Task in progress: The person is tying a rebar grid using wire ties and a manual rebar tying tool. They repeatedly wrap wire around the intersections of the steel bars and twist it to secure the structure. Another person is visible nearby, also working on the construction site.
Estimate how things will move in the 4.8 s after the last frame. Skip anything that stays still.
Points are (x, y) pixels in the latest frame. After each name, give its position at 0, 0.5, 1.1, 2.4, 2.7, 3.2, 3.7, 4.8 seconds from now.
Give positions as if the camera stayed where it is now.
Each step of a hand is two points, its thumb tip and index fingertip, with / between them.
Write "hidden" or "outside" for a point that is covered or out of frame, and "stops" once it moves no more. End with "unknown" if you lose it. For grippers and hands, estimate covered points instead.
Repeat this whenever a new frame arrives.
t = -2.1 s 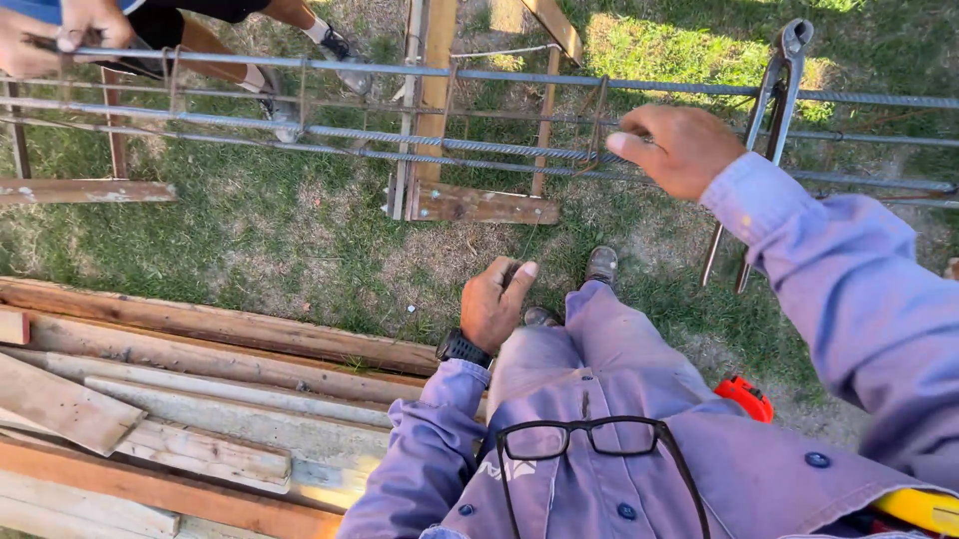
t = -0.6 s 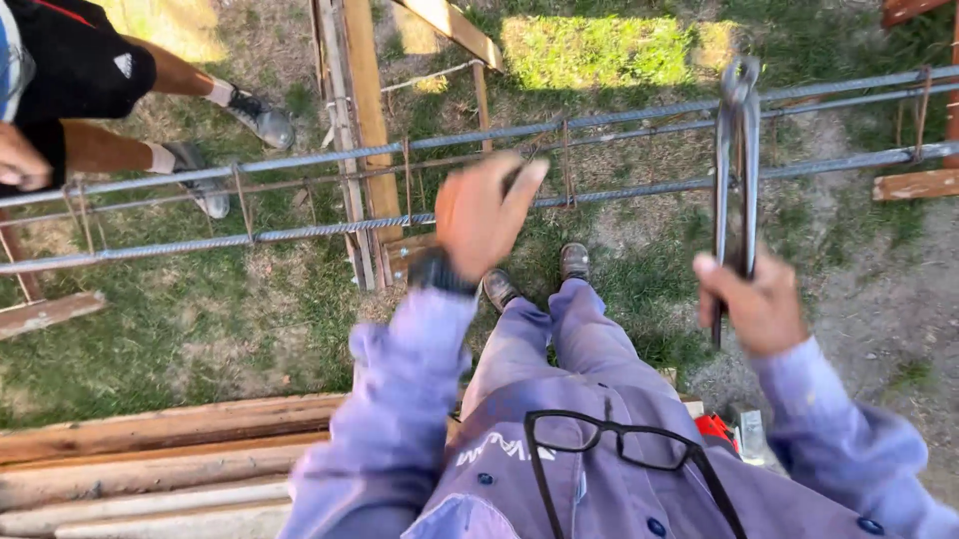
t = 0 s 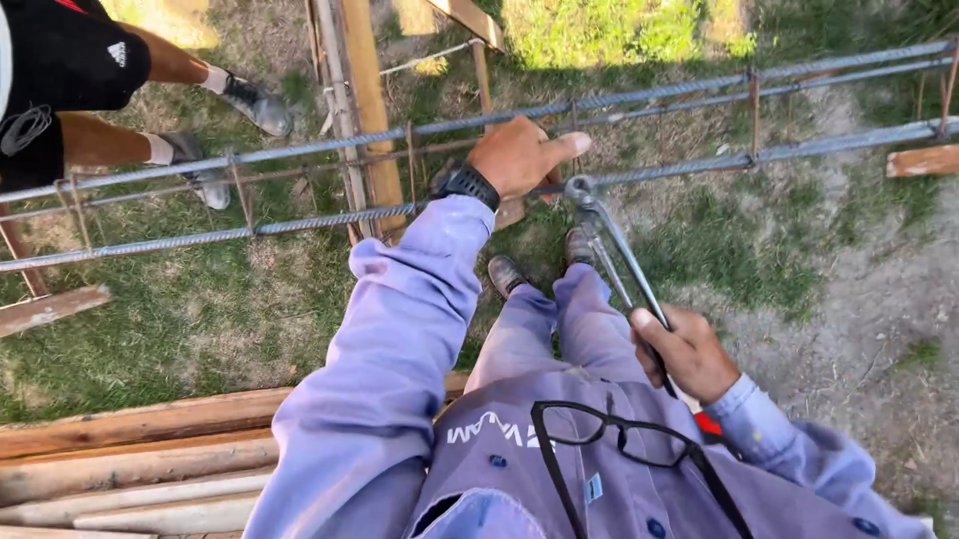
long steel tying pincers: (629, 277) (673, 250) (729, 139) stops
left hand: (575, 136)/(550, 181) (585, 140)/(539, 178) (518, 270)/(515, 293) (586, 191)/(566, 172) (584, 193)/(571, 176) (586, 196)/(573, 185) (597, 196)/(571, 193) (589, 189)/(578, 195)
right hand: (638, 314)/(639, 352) (671, 299)/(661, 335) (734, 203)/(733, 200) (576, 147)/(603, 150) (603, 195)/(613, 200) (613, 214)/(613, 214) (623, 204)/(637, 208) (572, 175)/(574, 166)

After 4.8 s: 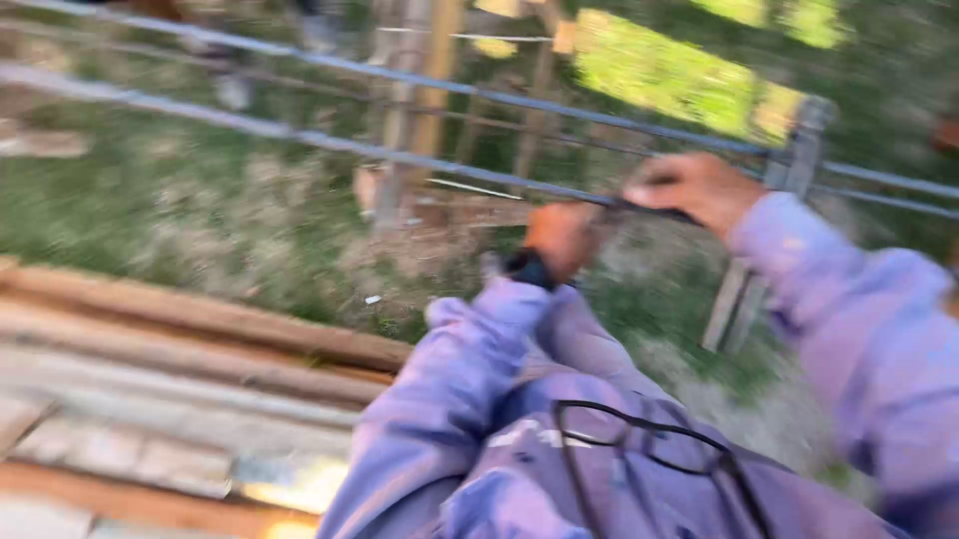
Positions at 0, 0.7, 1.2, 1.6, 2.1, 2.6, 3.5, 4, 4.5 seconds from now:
long steel tying pincers: (772, 217) (772, 217) (772, 217) (772, 217) (772, 217) (769, 234) (598, 339) (594, 326) (585, 280)
thin tie wire: hidden (604, 243) (613, 203) (613, 204) (600, 224) (556, 245) (559, 254) (556, 254) hidden
left hand: (630, 215)/(615, 217) (596, 240)/(601, 211) (611, 228)/(593, 229) (602, 218)/(578, 229) (604, 218)/(621, 209) (597, 218)/(614, 213) (595, 225)/(612, 215) (595, 225)/(603, 218) (618, 264)/(602, 255)
right hand: (624, 195)/(625, 188) (611, 210)/(628, 211) (618, 198)/(627, 212) (639, 198)/(624, 211) (623, 194)/(644, 177) (695, 299)/(709, 287) (594, 377)/(593, 336) (594, 363)/(595, 339) (539, 318)/(547, 328)

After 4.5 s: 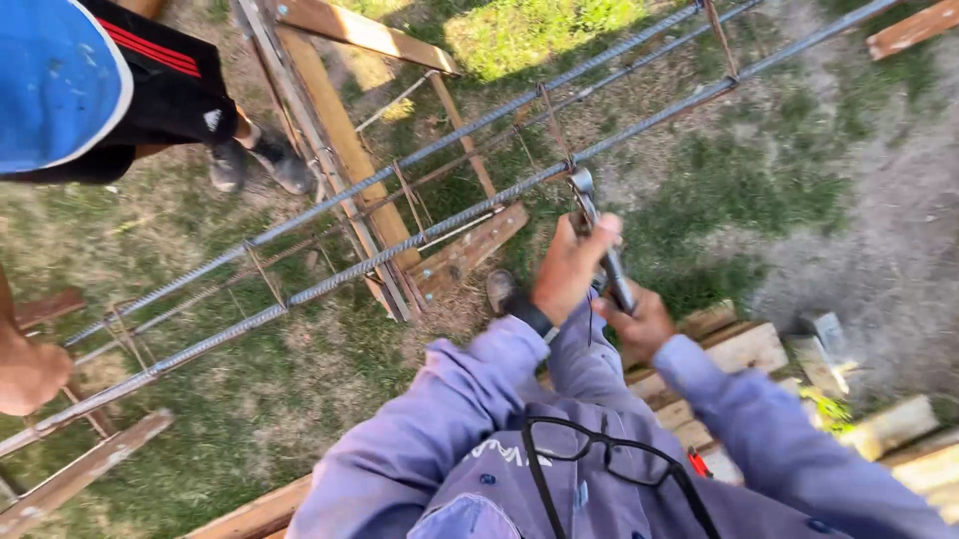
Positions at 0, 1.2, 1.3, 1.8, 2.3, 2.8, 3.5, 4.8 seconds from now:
long steel tying pincers: (604, 247) (579, 247) (587, 263) (574, 270) (595, 284) (647, 281) (737, 69) (678, 66)
left hand: (617, 221)/(600, 220) (642, 238)/(609, 258) (636, 247)/(612, 264) (607, 245)/(602, 267) (608, 240)/(604, 276) (677, 301)/(665, 306) (640, 262)/(642, 260) (374, 305)/(385, 300)
right hand: (592, 304)/(606, 306) (598, 310)/(606, 303) (589, 353)/(578, 329) (567, 353)/(563, 359) (590, 362)/(583, 362) (660, 359)/(690, 324) (763, 146)/(773, 170) (671, 153)/(709, 104)

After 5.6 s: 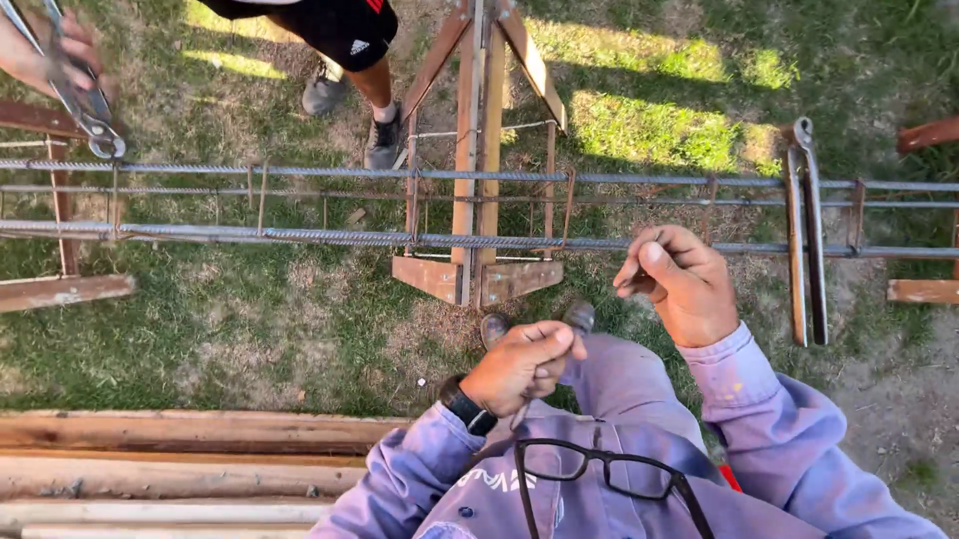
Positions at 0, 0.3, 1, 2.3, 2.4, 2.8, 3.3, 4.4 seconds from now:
thin tie wire: (592, 311) (590, 298) (495, 303) (556, 194) (556, 195) (554, 187) (560, 196) (566, 192)
left hand: (570, 332)/(581, 348) (572, 322)/(588, 333) (492, 317)/(511, 321) (560, 191)/(555, 213) (558, 196)/(556, 215) (558, 192)/(555, 214) (557, 192)/(556, 213) (564, 196)/(558, 214)
right hand: (647, 246)/(635, 250) (624, 206)/(610, 223) (561, 175)/(562, 197) (554, 182)/(554, 175) (552, 181)/(553, 172) (564, 164)/(557, 161) (567, 198)/(569, 192) (567, 193)/(594, 199)

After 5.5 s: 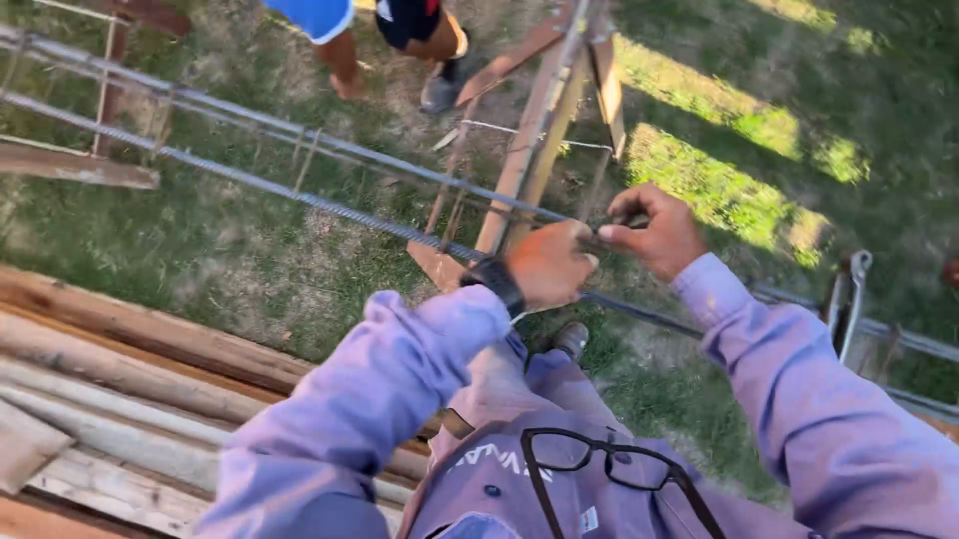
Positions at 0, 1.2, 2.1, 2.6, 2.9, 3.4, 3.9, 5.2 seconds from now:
long steel tying pincers: (844, 317) (844, 317) (844, 317) (844, 317) (844, 317) (844, 317) (918, 350) (727, 165)
thin tie wire: (592, 240) hidden (593, 217) (618, 228) (627, 227) (576, 183) (610, 200) (625, 173)
left hand: (592, 256)/(590, 235) (623, 214)/(630, 214) (585, 221)/(592, 210) (620, 245)/(607, 233) (621, 234)/(622, 221) (616, 233)/(618, 236) (632, 221)/(630, 221) (642, 189)/(647, 206)
right hand: (601, 232)/(613, 213) (603, 237)/(611, 230) (602, 221)/(617, 238) (622, 208)/(629, 216) (634, 169)/(637, 212) (789, 364)/(854, 345) (880, 385)/(859, 342) (822, 129)/(751, 113)

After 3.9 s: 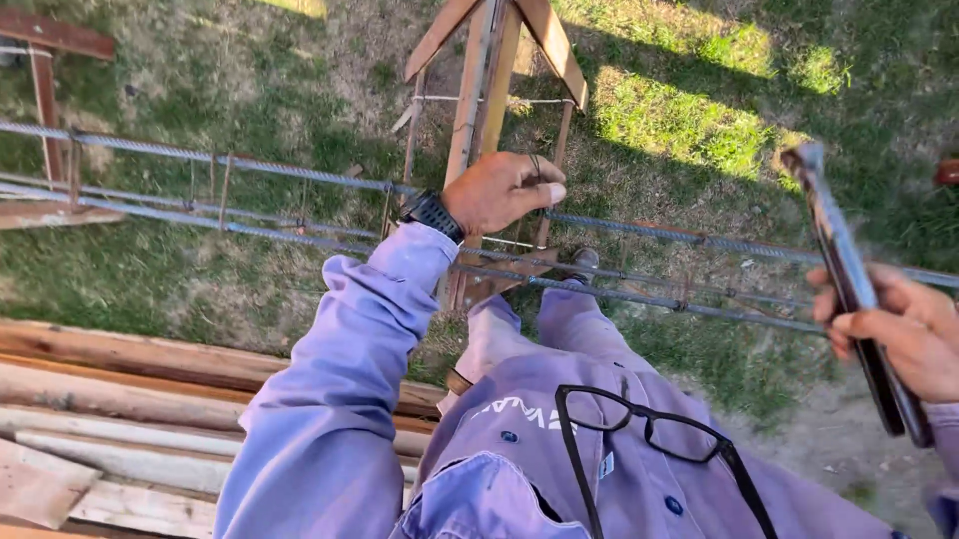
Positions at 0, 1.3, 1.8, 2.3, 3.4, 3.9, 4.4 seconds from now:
long steel tying pincers: (854, 292) (642, 120) (631, 119) (664, 101) (655, 84) (664, 75) (674, 94)
thin tie wire: (536, 172) (538, 146) (541, 138) (538, 140) hidden hidden hidden
left hand: (560, 192)/(563, 190) (554, 162)/(569, 176) (560, 163)/(531, 185) (556, 166)/(568, 171) (666, 139)/(657, 125) (697, 121)/(659, 113) (688, 138)/(648, 113)
right hand: (835, 321)/(814, 278) (746, 59)/(666, 54) (696, 44)/(653, 20) outside (743, 4)/(748, 24) (768, 63)/(776, 33) (774, 124)/(776, 72)

